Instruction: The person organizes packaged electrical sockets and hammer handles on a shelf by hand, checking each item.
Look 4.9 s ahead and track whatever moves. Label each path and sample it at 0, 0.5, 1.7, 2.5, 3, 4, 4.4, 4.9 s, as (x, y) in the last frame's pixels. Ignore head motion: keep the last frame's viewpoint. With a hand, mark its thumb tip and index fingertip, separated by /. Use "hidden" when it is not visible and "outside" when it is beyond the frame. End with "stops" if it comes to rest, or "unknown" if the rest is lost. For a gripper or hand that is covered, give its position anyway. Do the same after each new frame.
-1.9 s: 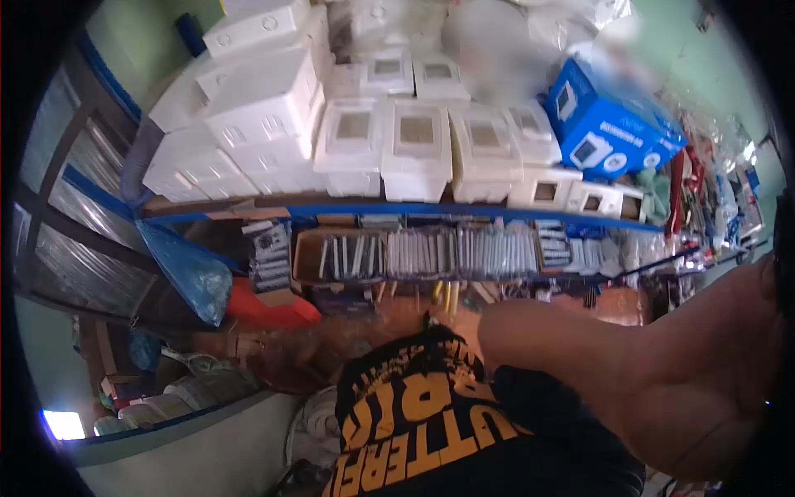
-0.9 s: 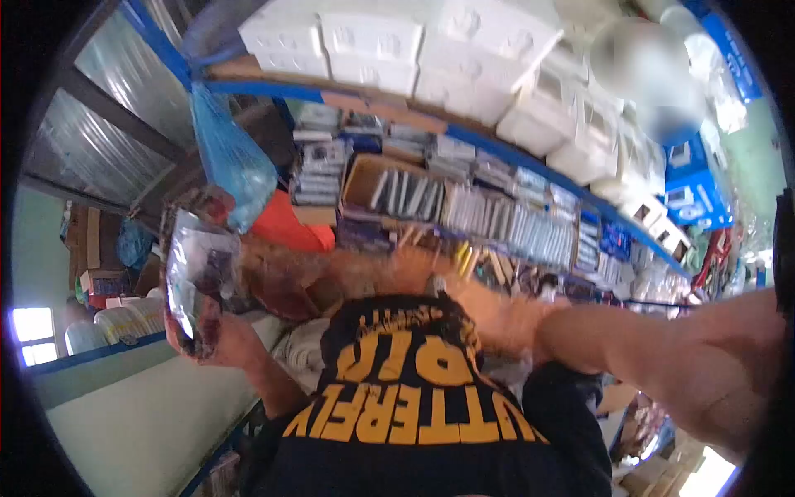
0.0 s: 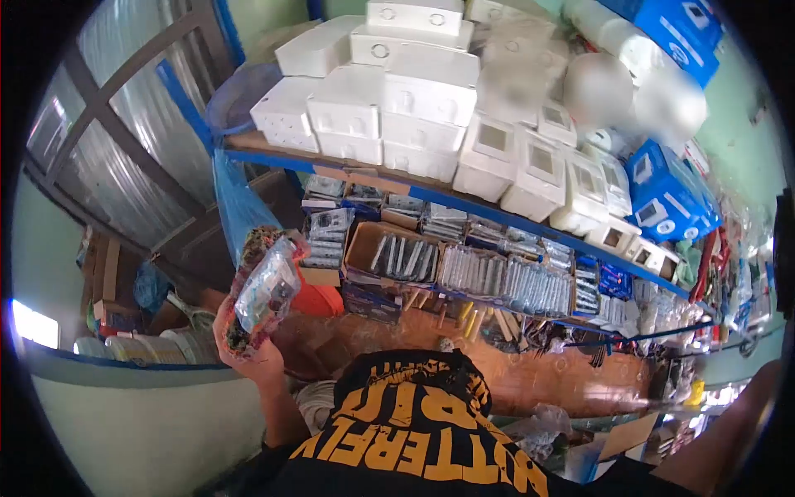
patterned red and green cloth: (248, 283) (264, 287) (310, 329) (384, 375) (390, 376) (382, 374) stops
plastic-wrapped electrical socket: (267, 288) (280, 292) (334, 320) (408, 373) (401, 367) (393, 352) (384, 350) (382, 347)
left hand: (253, 319)/(226, 298) (267, 321)/(237, 300) (335, 348)/(292, 319) (392, 371)/(387, 365) (393, 375)/(388, 362) (390, 373)/(385, 366) (380, 373)/(373, 363) (376, 370)/(370, 361)

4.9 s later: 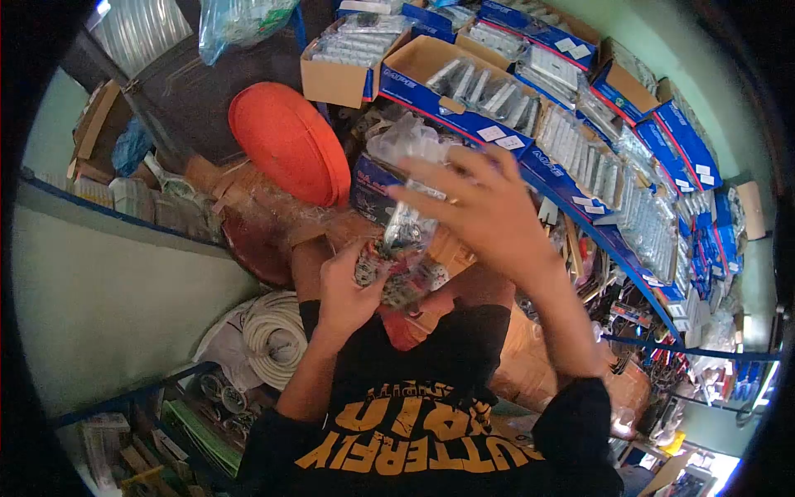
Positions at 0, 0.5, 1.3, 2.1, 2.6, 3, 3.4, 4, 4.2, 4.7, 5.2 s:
patterned red and green cloth: (395, 273) (347, 233) (382, 283) (359, 293) (349, 295) (332, 307) (325, 310) (294, 240) (337, 161) (400, 300) (412, 307)
plastic-wrapped electrical socket: (412, 217) (418, 59) (431, 66) (415, 67) hidden hidden hidden (433, 70) stops
plastic-wrapped electrical socket: (373, 24) (373, 24) (373, 24) (373, 24) (373, 24) (373, 24) (380, 22) (406, 184) (400, 237) (429, 288) (428, 271)
left hand: (385, 269)/(377, 244) (342, 246)/(329, 222) (385, 291)/(375, 269) (364, 301)/(353, 281) (356, 305)/(346, 284) (340, 304)/(319, 280) (317, 315)/(309, 292) (295, 243)/(277, 230) (350, 187)/(331, 156) (398, 301)/(421, 253) (395, 285)/(385, 254)
right hand: (447, 207)/(419, 185) (456, 35)/(446, 34) (451, 47)/(437, 47) (431, 58)/(411, 63) (424, 67)/(407, 72) (376, 30)/(377, 21) (391, 33)/(386, 11) (420, 183)/(425, 163) (410, 249)/(412, 226) (426, 301)/(429, 282) (448, 288)/(434, 261)

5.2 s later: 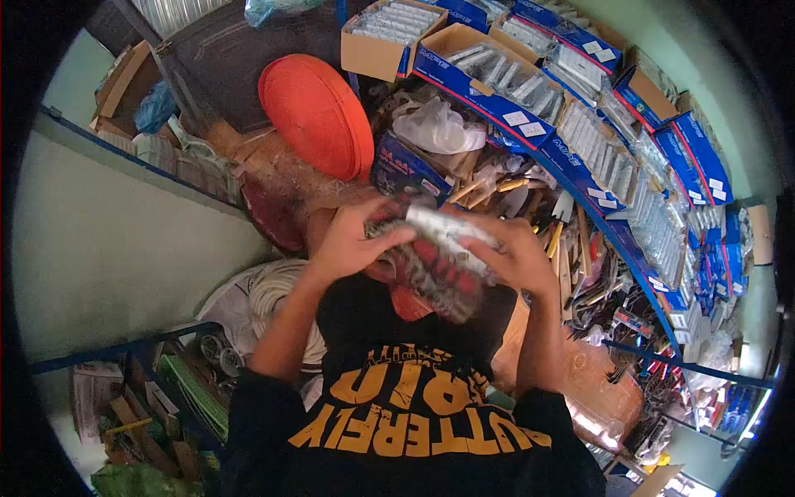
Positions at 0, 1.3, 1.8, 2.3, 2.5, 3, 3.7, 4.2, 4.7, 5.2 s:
patterned red and green cloth: (429, 263) (470, 260) (424, 251) (400, 231) (445, 252) (462, 254) (452, 276) (448, 271) (448, 265) (423, 250)
plastic-wrapped electrical socket: (447, 231) (438, 201) (436, 204) (431, 211) (446, 215) (468, 213) (483, 210) (469, 208) (467, 212) (456, 216)
left hand: (415, 239)/(408, 211) (453, 271)/(482, 239) (373, 207)/(389, 199) (379, 217)/(384, 194) (426, 239)/(421, 205) (426, 246)/(447, 209) (442, 263)/(453, 239) (444, 243)/(439, 218) (439, 225)/(429, 216) (426, 192)/(409, 178)
right hand: (466, 247)/(455, 221) (471, 227)/(456, 208) (483, 226)/(453, 192) (436, 215)/(439, 191) (490, 215)/(442, 200) (510, 207)/(459, 194) (526, 202)/(470, 180) (507, 195)/(466, 182) (500, 197)/(466, 194) (458, 219)/(438, 219)

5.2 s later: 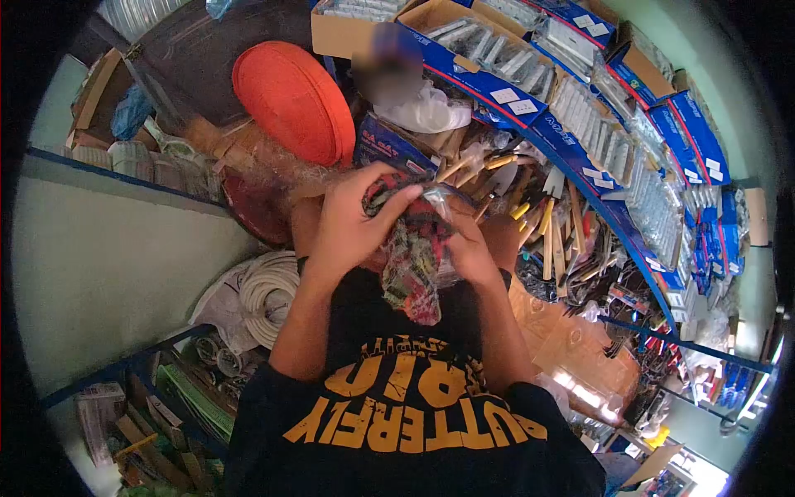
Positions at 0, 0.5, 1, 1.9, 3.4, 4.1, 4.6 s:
patterned red and green cloth: (410, 248) (411, 259) (436, 238) (371, 206) (394, 71) (370, 113) (363, 242)
plastic-wrapped electrical socket: (445, 205) (440, 208) (433, 212) (451, 50) (442, 17) (433, 20) (433, 20)
left hand: (409, 185)/(390, 169) (400, 237)/(390, 216) (441, 253)/(450, 237) (419, 100)/(410, 81) (420, 23)/(414, 19) (396, 49)/(383, 54) (343, 198)/(347, 204)
right hand: (447, 211)/(425, 210) (485, 199)/(489, 190) (472, 207)/(433, 200) (471, 51)/(434, 50) (470, 169)/(451, 173) (457, 189)/(443, 190) (404, 152)/(402, 153)

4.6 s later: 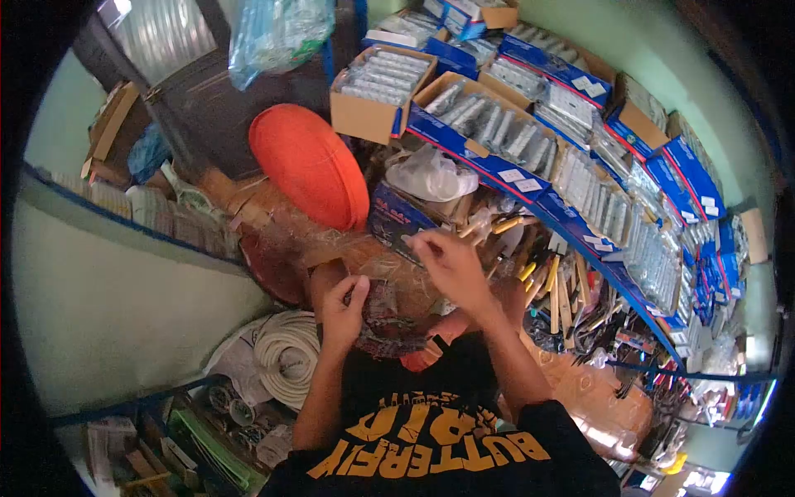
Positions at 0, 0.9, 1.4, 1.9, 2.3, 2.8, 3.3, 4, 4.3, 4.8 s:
patterned red and green cloth: (385, 321) (361, 334) (356, 327) (368, 316) (422, 293) (404, 291) (397, 258) (412, 262) (426, 281) (419, 286)
plastic-wrapped white socket with two square openings: hidden (380, 80) (434, 78) (478, 223) (412, 269) (416, 272) (421, 261) (431, 270) (427, 258) (423, 269)
left hand: (367, 282)/(369, 284) (333, 333)/(342, 324) (317, 324)/(328, 317) (299, 293)/(329, 269) (424, 326)/(409, 273) (414, 306)/(414, 271) (426, 289)/(431, 257) (419, 273)/(412, 226) (444, 318)/(451, 272) (445, 321)/(451, 276)
right hand: (423, 243)/(420, 241) (388, 90)/(389, 87) (460, 88)/(467, 87) (476, 217)/(441, 219) (438, 297)/(430, 260) (444, 264)/(409, 265) (450, 244)/(415, 243) (461, 250)/(427, 247) (474, 251)/(437, 245) (470, 265)/(430, 253)

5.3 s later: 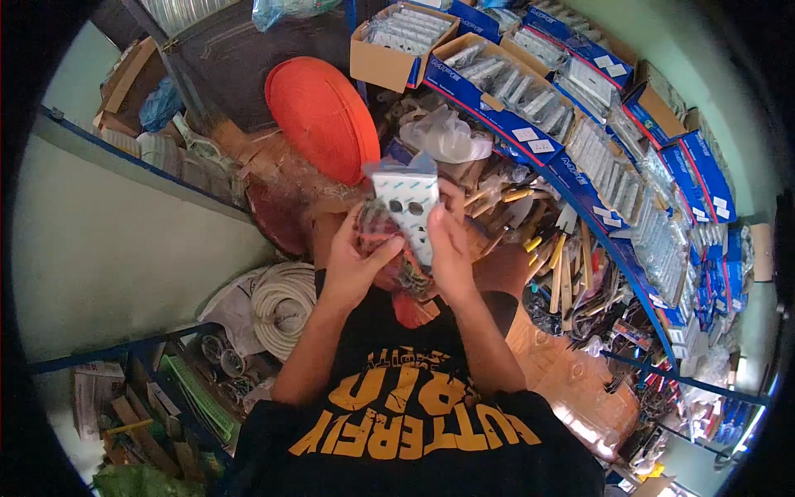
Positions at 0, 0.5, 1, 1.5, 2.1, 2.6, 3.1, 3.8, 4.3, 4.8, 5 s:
patterned red and green cloth: (385, 246) (352, 256) (351, 260) (348, 267) (388, 256) (392, 251) (429, 233) (407, 273) (403, 230) (423, 268) (449, 258)
plastic-wrapped white socket with two square openings: (407, 211) (388, 228) (387, 236) (383, 243) (425, 214) (425, 222) (448, 202) (422, 235) (428, 244) (444, 220) (443, 216)
left hand: (397, 241)/(383, 201) (369, 238)/(357, 209) (362, 251)/(350, 219) (361, 259)/(344, 221) (399, 230)/(378, 197) (394, 228)/(373, 188) (437, 255)/(425, 206) (395, 252)/(421, 223) (390, 235)/(414, 209) (421, 286)/(430, 259) (443, 276)/(453, 247)

